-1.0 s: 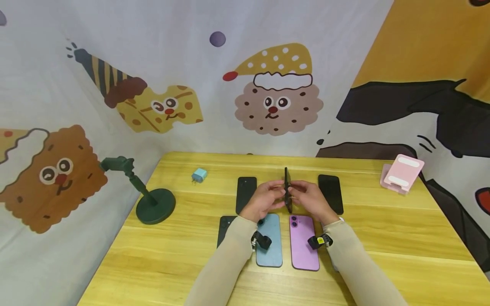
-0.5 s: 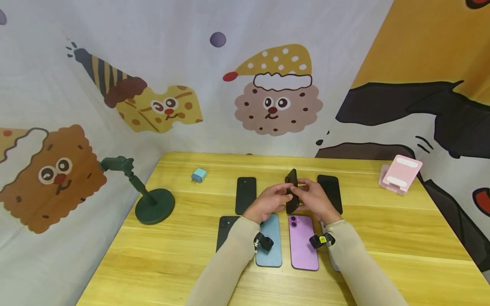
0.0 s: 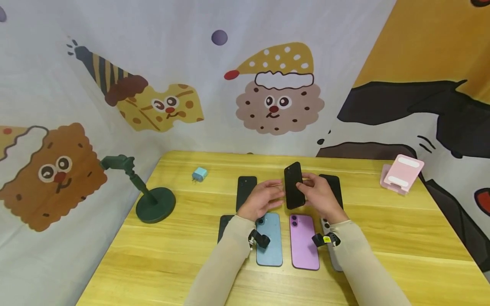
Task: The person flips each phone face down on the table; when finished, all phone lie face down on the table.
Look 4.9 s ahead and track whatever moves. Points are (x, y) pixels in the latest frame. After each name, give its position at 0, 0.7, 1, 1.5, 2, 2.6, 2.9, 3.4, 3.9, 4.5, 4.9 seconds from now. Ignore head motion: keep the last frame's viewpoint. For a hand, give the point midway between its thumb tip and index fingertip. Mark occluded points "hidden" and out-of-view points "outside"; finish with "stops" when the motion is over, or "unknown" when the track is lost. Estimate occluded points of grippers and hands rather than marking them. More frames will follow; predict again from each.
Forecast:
black phone: (294, 185) (286, 183) (284, 187) (282, 192) stops
black phone: (332, 192) (332, 192) (332, 192) (332, 192) (332, 192) (332, 192) (332, 192) (332, 192) (332, 194) (326, 192) (321, 190)
left hand: (285, 186) (279, 184) (277, 185) (274, 189) (273, 189) (281, 186) (297, 188) (320, 196) (324, 195) (320, 191) (319, 189)
right hand: (299, 179) (294, 178) (294, 184) (292, 189) (292, 192) (298, 189) (319, 187) (342, 189) (341, 191) (333, 190) (323, 188)

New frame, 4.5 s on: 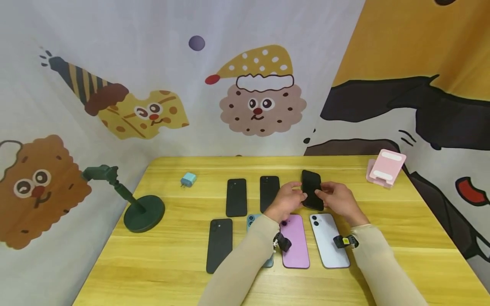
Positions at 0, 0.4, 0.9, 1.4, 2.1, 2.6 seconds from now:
right hand: (320, 188) (310, 187) (311, 184) (317, 181) (316, 179) (315, 186)

